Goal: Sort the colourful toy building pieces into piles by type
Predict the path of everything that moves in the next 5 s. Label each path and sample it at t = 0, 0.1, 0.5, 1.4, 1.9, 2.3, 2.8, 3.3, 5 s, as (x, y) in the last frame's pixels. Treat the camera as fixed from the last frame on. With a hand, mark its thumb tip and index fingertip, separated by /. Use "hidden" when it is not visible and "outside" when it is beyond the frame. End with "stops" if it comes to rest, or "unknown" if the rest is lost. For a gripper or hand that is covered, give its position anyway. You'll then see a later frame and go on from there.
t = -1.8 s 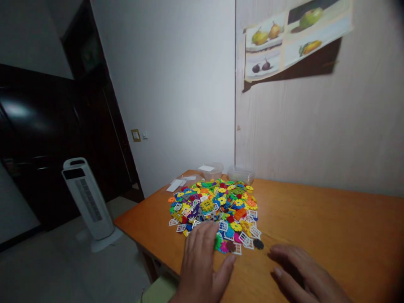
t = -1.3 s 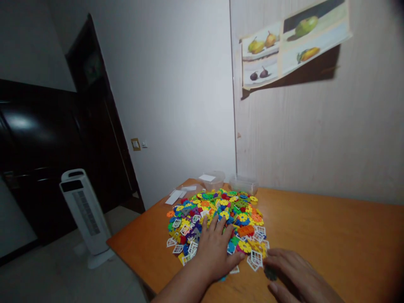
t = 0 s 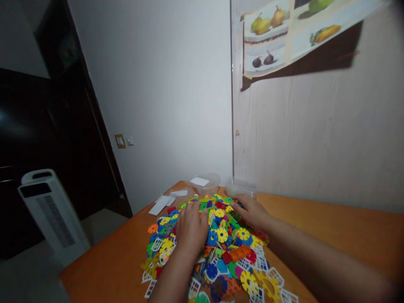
pile of colourful toy building pieces: (211, 248) (212, 247) (211, 246) (219, 251) (221, 251) (223, 255) (224, 256) (223, 259) (244, 271)
left hand: (204, 210)/(202, 205) (203, 210)/(201, 204) (216, 221)/(210, 213) (254, 254)/(252, 238) (233, 225)/(238, 223) (221, 215)/(226, 216) (226, 219)/(228, 220) (278, 284)/(262, 239) unknown
right hand: (231, 204)/(230, 201) (225, 199)/(225, 198) (217, 205)/(218, 206) (261, 228)/(271, 236) (237, 207)/(237, 209) (244, 205)/(244, 208) (248, 208)/(250, 212) (277, 242)/(270, 235) outside/(207, 285)

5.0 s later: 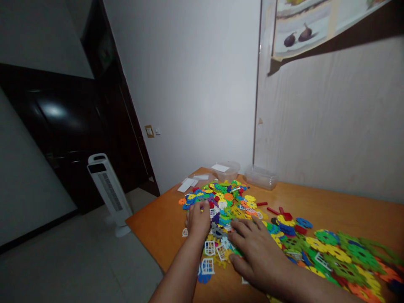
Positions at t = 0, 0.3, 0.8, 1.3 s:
right hand: (232, 259)/(227, 241) (260, 244)/(253, 237) (265, 297)/(250, 285) outside/(265, 272)

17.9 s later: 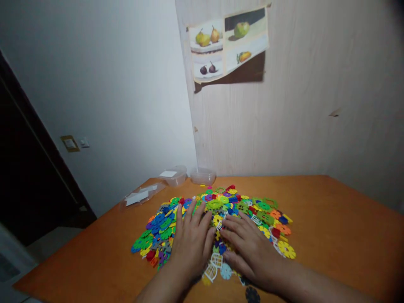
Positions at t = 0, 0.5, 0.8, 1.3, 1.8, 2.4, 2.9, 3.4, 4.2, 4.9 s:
olive green window panel piece: hidden hidden hidden hidden hidden (252, 227) (274, 192) (262, 188) stops
olive green flat building piece: hidden hidden hidden hidden hidden hidden (273, 200) (276, 203) (274, 192) hidden
left hand: (212, 229)/(215, 216) (225, 203)/(222, 199) (227, 210)/(225, 209) (215, 210)/(213, 211) (238, 218)/(236, 213) (227, 225)/(230, 223) (228, 219)/(228, 221) (229, 217)/(228, 221) (231, 217)/(231, 215) (231, 217)/(230, 215)
right hand: (229, 257)/(220, 236) (249, 220)/(249, 209) (242, 230)/(238, 215) (255, 201)/(249, 203) (251, 216)/(243, 216) (255, 236)/(251, 223) (270, 189)/(272, 192) (271, 197)/(271, 195) (271, 188)/(277, 191) (263, 194)/(269, 195)

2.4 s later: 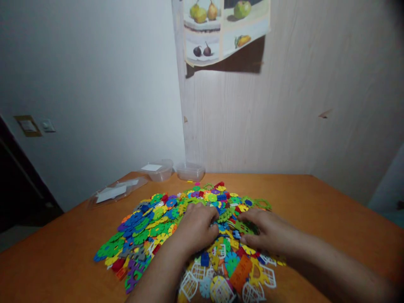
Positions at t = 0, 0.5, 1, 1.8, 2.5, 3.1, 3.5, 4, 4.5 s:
olive green window panel piece: (240, 227) (264, 190) (252, 186) (252, 186) (252, 186) (252, 186) hidden hidden hidden
olive green flat building piece: hidden (262, 199) (264, 202) (263, 190) hidden hidden hidden hidden hidden
light green notched panel piece: hidden hidden hidden hidden (248, 200) (249, 203) (252, 184) (250, 184) (249, 184)
left hand: (213, 227)/(216, 224) (215, 220)/(215, 221) (216, 217)/(215, 221) (218, 217)/(218, 215) (218, 217)/(217, 214) (219, 218)/(217, 216) (219, 218)/(217, 216) (217, 216)/(215, 214) (215, 216)/(214, 215)
right hand: (243, 238)/(239, 223) (260, 187)/(262, 190) (260, 196)/(259, 193) (260, 186)/(266, 189) (252, 192)/(258, 193) (253, 204)/(254, 202) (259, 185)/(259, 186) unknown

